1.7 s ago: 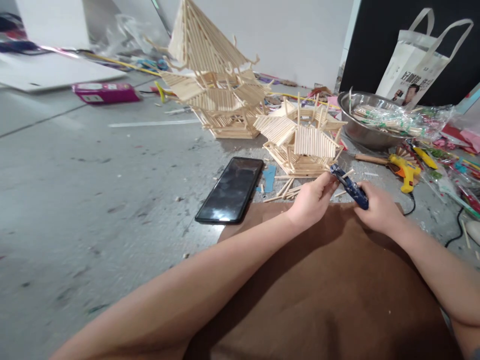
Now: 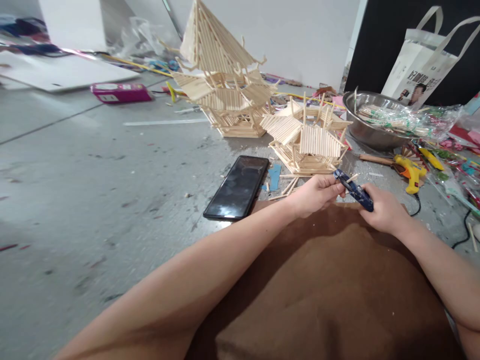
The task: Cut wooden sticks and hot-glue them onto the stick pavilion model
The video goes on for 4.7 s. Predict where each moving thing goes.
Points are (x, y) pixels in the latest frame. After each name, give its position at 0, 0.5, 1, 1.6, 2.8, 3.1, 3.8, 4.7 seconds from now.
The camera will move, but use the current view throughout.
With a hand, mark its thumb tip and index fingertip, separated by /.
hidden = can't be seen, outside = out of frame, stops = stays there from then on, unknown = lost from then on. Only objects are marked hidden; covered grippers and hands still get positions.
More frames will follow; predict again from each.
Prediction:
blue pipe cutter: (355, 190) (352, 189) (354, 188) (349, 203) (364, 178) (366, 178) (372, 179) (372, 179)
thin wooden stick: (348, 181) (346, 178) (344, 184) (342, 191) (343, 180) (342, 177) (341, 158) (342, 158)
left hand: (349, 185)/(341, 197) (344, 182)/(340, 195) (321, 196)/(317, 200) (339, 193)/(335, 197) (341, 183)/(340, 193) (339, 174)/(338, 185) (339, 181)/(334, 195) (339, 183)/(333, 196)
right hand: (362, 208)/(358, 198) (360, 206)/(360, 201) (365, 202)/(366, 194) (358, 211)/(358, 203) (357, 180)/(352, 168) (347, 178)/(346, 180) (343, 156)/(345, 161) (342, 155)/(345, 162)

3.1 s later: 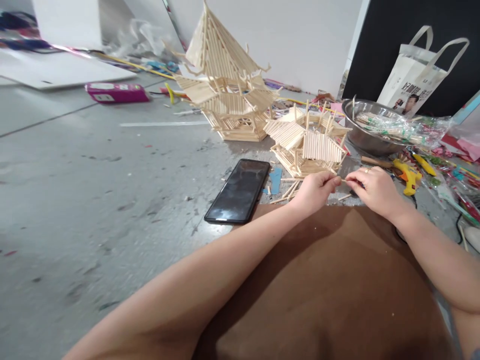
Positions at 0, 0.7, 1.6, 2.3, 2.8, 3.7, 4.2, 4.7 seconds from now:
blue pipe cutter: (368, 183) (374, 184) (374, 184) (374, 184) (367, 188) (385, 167) (383, 173) (381, 179)
thin wooden stick: (343, 181) (342, 164) (343, 163) (345, 180) (341, 184) (337, 176) (340, 178) (342, 181)
left hand: (340, 179)/(339, 190) (340, 185)/(335, 198) (340, 187)/(334, 200) (347, 185)/(350, 188) (340, 187)/(338, 196) (336, 181)/(337, 184) (340, 183)/(338, 194) (342, 185)/(341, 195)
right hand: (348, 182)/(346, 184) (344, 161)/(346, 167) (343, 160)/(346, 167) (344, 184)/(345, 192) (370, 199)/(375, 184) (384, 188)/(396, 189) (372, 198)/(371, 197) (375, 209)/(358, 192)

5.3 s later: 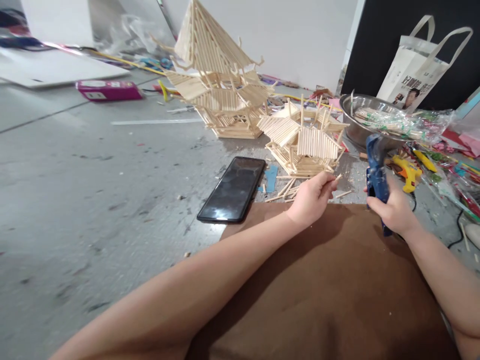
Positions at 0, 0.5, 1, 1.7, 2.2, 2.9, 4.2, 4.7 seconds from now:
blue pipe cutter: (377, 178) (355, 186) (353, 187) (353, 189) (352, 189) (365, 183) (366, 191) (366, 191)
yellow hot glue gun: (408, 172) (408, 172) (408, 172) (408, 172) (408, 172) (408, 172) (410, 157) (414, 154)
right hand: (368, 198)/(365, 181) (361, 205)/(356, 179) (361, 207)/(355, 183) (360, 208)/(355, 184) (359, 207)/(355, 188) (362, 189)/(370, 178) (406, 182)/(393, 171) (394, 186)/(388, 171)

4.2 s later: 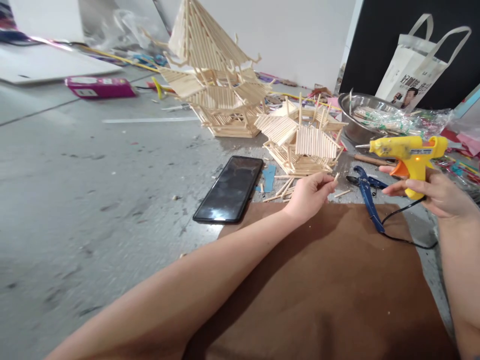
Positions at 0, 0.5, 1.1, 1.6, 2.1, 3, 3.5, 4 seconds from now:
yellow hot glue gun: (409, 156) (413, 154) (394, 173) (385, 181) (385, 181) (388, 175) (376, 164) (375, 164)
right hand: (405, 181)/(392, 170) (393, 185)/(386, 171) (382, 191)/(379, 185) (374, 191)/(374, 196) (372, 192)/(375, 196) (375, 185)/(378, 192) (365, 171)/(369, 179) (363, 170)/(367, 178)

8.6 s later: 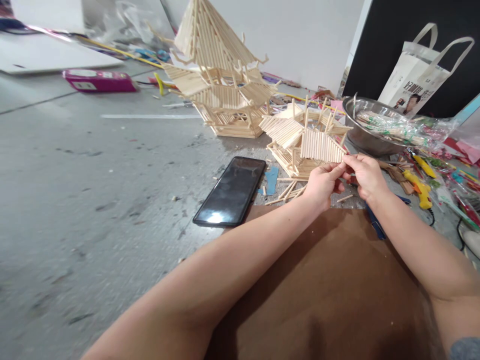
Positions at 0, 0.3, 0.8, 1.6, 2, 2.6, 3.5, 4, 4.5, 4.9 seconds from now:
left hand: (345, 164)/(347, 172) (344, 163)/(346, 172) (344, 163)/(345, 172) (344, 163)/(346, 168) (344, 163)/(344, 168) (344, 163)/(344, 168) (337, 172)/(338, 170) (337, 159)/(335, 168) stops
right hand: (342, 157)/(345, 164) (342, 157)/(345, 164) (342, 156)/(344, 164) (346, 159)/(342, 152) (346, 159)/(342, 151) (346, 160)/(342, 152) (346, 167)/(345, 166) (342, 163)/(342, 164) stops

